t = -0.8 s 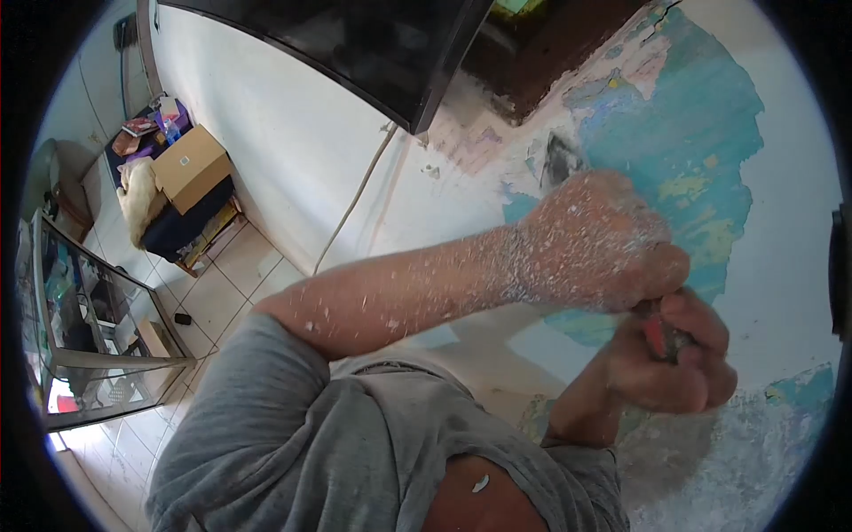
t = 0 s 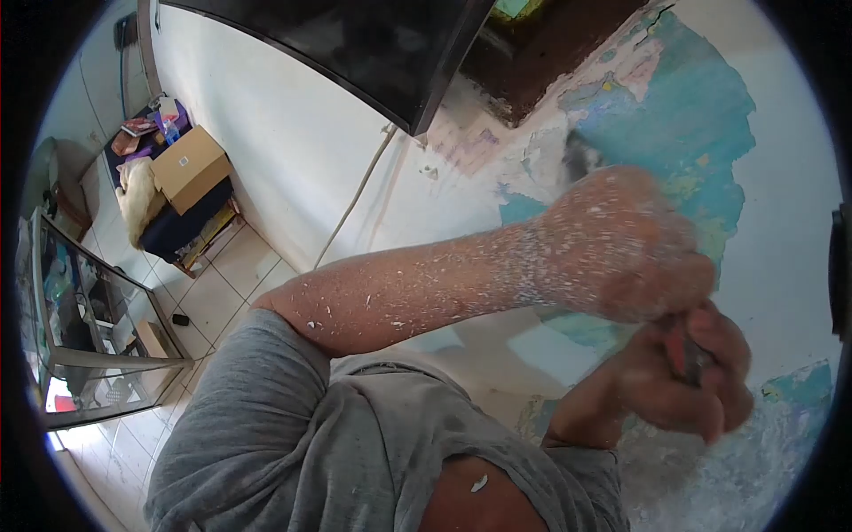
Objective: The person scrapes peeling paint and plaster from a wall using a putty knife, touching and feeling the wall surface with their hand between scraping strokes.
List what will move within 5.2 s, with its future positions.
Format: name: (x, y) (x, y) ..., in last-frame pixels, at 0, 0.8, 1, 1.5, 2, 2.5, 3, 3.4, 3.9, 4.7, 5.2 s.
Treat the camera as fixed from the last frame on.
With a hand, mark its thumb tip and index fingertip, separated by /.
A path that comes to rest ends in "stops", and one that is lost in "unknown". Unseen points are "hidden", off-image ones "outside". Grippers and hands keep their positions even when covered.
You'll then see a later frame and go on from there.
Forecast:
putty knife with red and grey handle: (680, 346) (645, 317) (668, 344) (623, 291) (638, 342) (593, 285) (626, 350) (635, 356) (612, 331) (639, 348) (582, 255)
left hand: (652, 299)/(669, 279) (624, 299)/(643, 277) (640, 293)/(661, 266) (612, 292)/(632, 263) (624, 306)/(638, 279) (582, 291)/(612, 263) (613, 309)/(622, 288) (614, 294)/(620, 273) (609, 299)/(611, 273) (628, 302)/(654, 282) (571, 265)/(584, 235)
right hand: (714, 436)/(712, 358) (680, 441)/(683, 323) (690, 461)/(697, 353) (672, 374)/(670, 296) (680, 451)/(665, 338) (634, 407)/(624, 308) (642, 459)/(664, 373) (624, 384)/(629, 297) (628, 443)/(644, 357) (662, 437)/(677, 333) (627, 298)/(610, 244)

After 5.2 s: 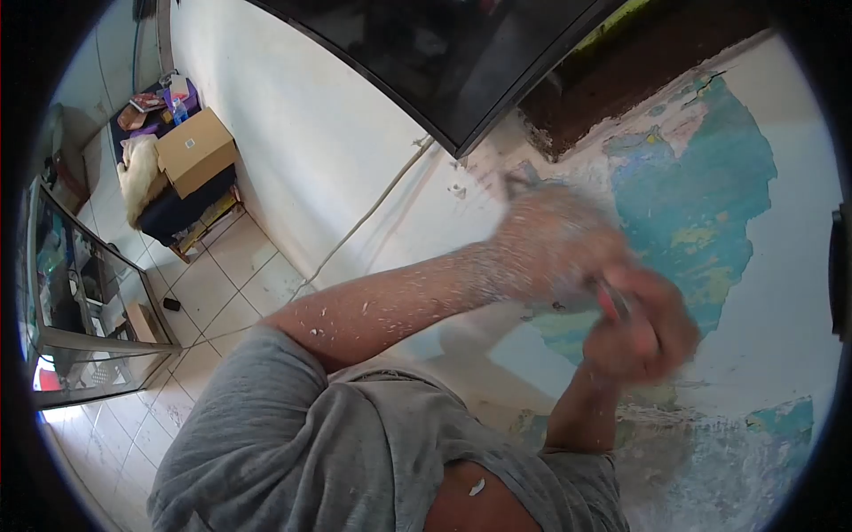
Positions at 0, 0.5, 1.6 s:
putty knife with red and grey handle: (608, 297) (627, 357) (597, 312)
left hand: (591, 299)/(607, 274) (616, 324)/(631, 296) (586, 309)/(592, 295)
right hand: (657, 349)/(637, 292) (638, 477)/(667, 398) (634, 367)/(633, 309)

